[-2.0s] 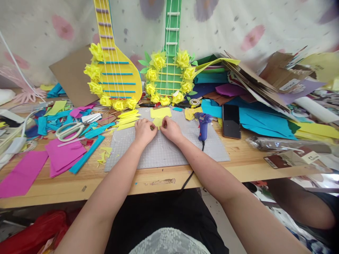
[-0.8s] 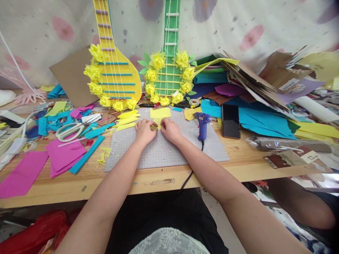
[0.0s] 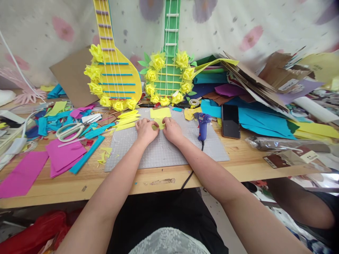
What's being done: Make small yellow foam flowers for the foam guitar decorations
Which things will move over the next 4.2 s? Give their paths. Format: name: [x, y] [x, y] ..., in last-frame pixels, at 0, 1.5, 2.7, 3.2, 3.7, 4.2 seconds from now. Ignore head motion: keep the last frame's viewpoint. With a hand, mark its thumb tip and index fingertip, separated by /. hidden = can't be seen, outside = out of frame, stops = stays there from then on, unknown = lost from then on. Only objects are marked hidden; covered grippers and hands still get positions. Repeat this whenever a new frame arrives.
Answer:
left hand: [159, 129]/[158, 127] [156, 127]/[156, 127] [157, 126]/[157, 125] [159, 128]/[157, 126] [152, 126]/[157, 126] [161, 128]/[157, 126]

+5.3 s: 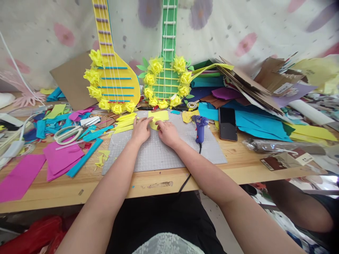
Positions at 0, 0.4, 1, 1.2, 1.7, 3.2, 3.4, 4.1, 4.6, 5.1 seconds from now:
yellow foam piece: [154, 125] [153, 125] [156, 127] [156, 126] [157, 126] [158, 125] [157, 126] [159, 126] [161, 130] [160, 131]
left hand: [146, 129]/[154, 118] [146, 128]/[152, 118] [150, 130]/[153, 124] [149, 130]/[153, 124] [151, 129]/[152, 124] [156, 129]/[155, 129] [150, 129]/[155, 129] [155, 117]/[153, 109] [161, 129]/[164, 122] [160, 130]/[164, 125]
right hand: [161, 130]/[155, 125] [159, 129]/[154, 125] [167, 130]/[160, 124] [167, 131]/[162, 125] [162, 128]/[162, 125] [160, 129]/[162, 127] [165, 130]/[162, 127] [170, 123]/[171, 119] [173, 121]/[175, 119] [173, 121]/[175, 118]

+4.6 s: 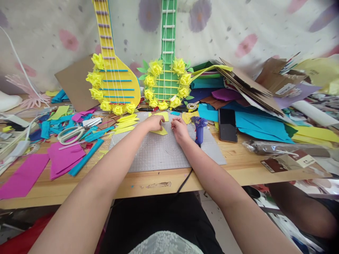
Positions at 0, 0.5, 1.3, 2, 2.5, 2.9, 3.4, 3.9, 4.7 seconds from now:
yellow foam piece: [160, 131] [159, 132] [157, 121] [155, 128] stops
left hand: [161, 130]/[164, 123] [159, 131]/[164, 126] [155, 128]/[153, 121] [149, 131]/[151, 120] [150, 130]/[148, 123] [150, 131]/[147, 123] [150, 130]/[149, 126] [154, 130]/[154, 130] [151, 131]/[149, 122]
right hand: [172, 122]/[174, 120] [173, 122]/[175, 119] [163, 129]/[159, 121] [163, 131]/[158, 125] [162, 129]/[162, 123] [163, 130]/[162, 123] [162, 129]/[161, 128] [162, 129]/[160, 128] [161, 127]/[160, 124]

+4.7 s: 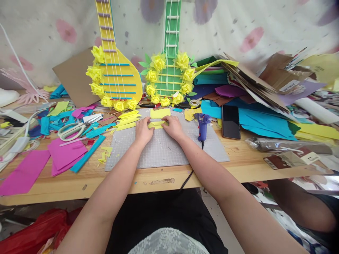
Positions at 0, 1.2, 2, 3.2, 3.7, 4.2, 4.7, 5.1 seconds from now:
yellow foam piece: [157, 125] [158, 126] [157, 123] [161, 123] [159, 123] [158, 125] [159, 122] [152, 117]
left hand: [153, 128]/[151, 119] [156, 127]/[155, 125] [158, 125]/[154, 122] [159, 125]/[156, 123] [159, 124]/[156, 123] [158, 123]/[156, 124] [152, 124]/[151, 126] [146, 118]/[140, 118]
right hand: [163, 124]/[162, 121] [162, 127]/[161, 125] [162, 121]/[164, 117] [164, 117]/[167, 114] [161, 119]/[164, 114] [160, 120]/[166, 113] [166, 115]/[169, 112] [166, 115]/[166, 112]

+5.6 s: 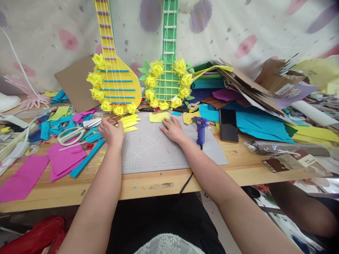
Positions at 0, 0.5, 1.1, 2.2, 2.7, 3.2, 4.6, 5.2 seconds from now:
yellow foam piece: [159, 117] [156, 127] [154, 129] [154, 130] [154, 130] [155, 130] [152, 130] [151, 131]
left hand: [119, 122]/[112, 118] [150, 133]/[148, 117] [147, 134]/[147, 127] [147, 131]/[143, 123] [147, 132]/[147, 131] [149, 132]/[148, 131] [142, 133]/[146, 128] [142, 126]/[144, 122]
right hand: [160, 128]/[161, 122] [167, 124]/[162, 124] [164, 131]/[162, 126] [162, 126]/[164, 123] [161, 127]/[164, 126] [162, 124]/[164, 125] [163, 129]/[157, 124] [161, 129]/[155, 127]

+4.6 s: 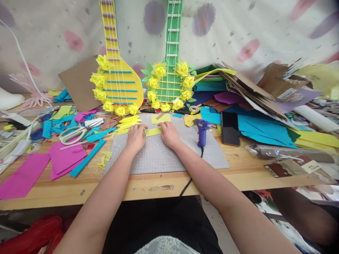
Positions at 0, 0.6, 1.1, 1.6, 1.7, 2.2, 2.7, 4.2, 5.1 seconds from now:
left hand: [143, 134]/[147, 129] [144, 127]/[145, 123] [155, 131]/[149, 122] [148, 127]/[146, 117] [149, 128]/[146, 117] [148, 135]/[149, 135] [148, 136]/[149, 135] [154, 135]/[153, 133] [146, 135]/[153, 131]
right hand: [164, 131]/[158, 126] [162, 130]/[156, 129] [166, 125]/[161, 127] [159, 132]/[154, 134] [159, 132]/[154, 135] [155, 135]/[156, 135] [155, 133]/[158, 135] [157, 134]/[157, 129] [164, 130]/[162, 124]

